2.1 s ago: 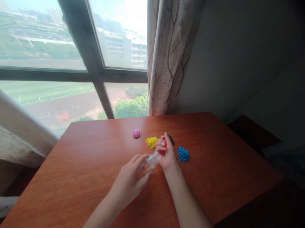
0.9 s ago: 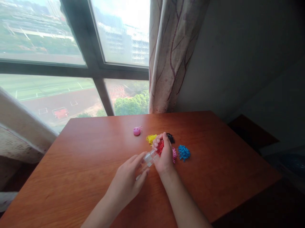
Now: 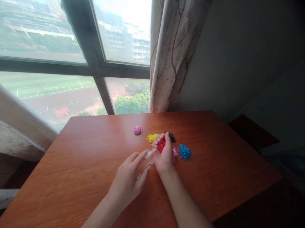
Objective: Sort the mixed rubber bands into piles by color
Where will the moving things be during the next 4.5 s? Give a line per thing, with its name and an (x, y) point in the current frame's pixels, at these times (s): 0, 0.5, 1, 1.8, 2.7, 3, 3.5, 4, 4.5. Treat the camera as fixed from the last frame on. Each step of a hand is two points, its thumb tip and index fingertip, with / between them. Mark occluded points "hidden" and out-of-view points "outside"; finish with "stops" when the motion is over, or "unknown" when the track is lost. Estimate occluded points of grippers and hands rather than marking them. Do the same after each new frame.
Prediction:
bunch of red rubber bands: (161, 146) (161, 147) (158, 148) (157, 150) (157, 150) (157, 151) (158, 149) (155, 152) (155, 153)
right hand: (166, 131)/(163, 140) (164, 135)/(163, 138) (160, 139)/(160, 140) (159, 144)/(160, 140) (158, 141)/(158, 136) (158, 146)/(159, 137) (161, 140)/(160, 138) (157, 145)/(159, 135) (156, 144)/(156, 137)

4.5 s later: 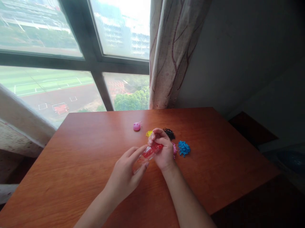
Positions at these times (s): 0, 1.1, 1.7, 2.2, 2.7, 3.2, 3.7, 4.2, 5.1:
clear plastic tube: (143, 155) (144, 155) (143, 156) (144, 157) (144, 157) (144, 156) (145, 154) (144, 153) (137, 150)
bunch of red rubber bands: (154, 149) (153, 150) (150, 151) (151, 153) (151, 152) (149, 153) (148, 152) (146, 151) (134, 154)
left hand: (146, 162)/(149, 147) (147, 162)/(150, 148) (147, 160)/(148, 148) (147, 163)/(150, 150) (147, 163)/(150, 148) (147, 162)/(150, 148) (145, 160)/(149, 147) (145, 159)/(146, 147) (142, 155)/(140, 143)
right hand: (155, 140)/(156, 133) (155, 135)/(157, 131) (152, 135)/(154, 130) (157, 131)/(156, 130) (160, 135)/(159, 125) (156, 146)/(157, 128) (160, 134)/(148, 127) (163, 136)/(149, 133) (150, 142)/(138, 145)

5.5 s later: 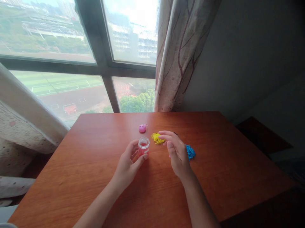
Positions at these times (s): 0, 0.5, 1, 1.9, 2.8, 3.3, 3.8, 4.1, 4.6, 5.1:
clear plastic tube: (143, 147) (144, 148) (147, 150) (148, 150) (149, 151) (148, 151) (150, 152) (151, 153) (154, 158) (154, 160)
bunch of red rubber bands: (142, 149) (142, 154) (142, 156) (142, 157) (142, 157) (142, 156) (143, 157) (144, 159) (144, 167) (145, 169)
bunch of pink rubber bands: (179, 152) (179, 152) (179, 152) (179, 152) (173, 152) (176, 150) (180, 148) (178, 148) (176, 141) (177, 142)
left hand: (148, 154)/(144, 143) (148, 155)/(146, 144) (147, 158)/(148, 144) (147, 158)/(150, 147) (147, 158)/(150, 148) (147, 157)/(149, 147) (147, 159)/(151, 149) (148, 160)/(152, 150) (150, 165)/(155, 153) (150, 166)/(156, 156)
right hand: (169, 141)/(158, 139) (187, 138)/(177, 137) (186, 142)/(179, 139) (174, 147)/(172, 144) (168, 149)/(169, 150) (166, 148)/(167, 154) (176, 139)/(175, 148) (178, 133)/(177, 140) (176, 127)/(176, 134) (178, 128)/(176, 135)

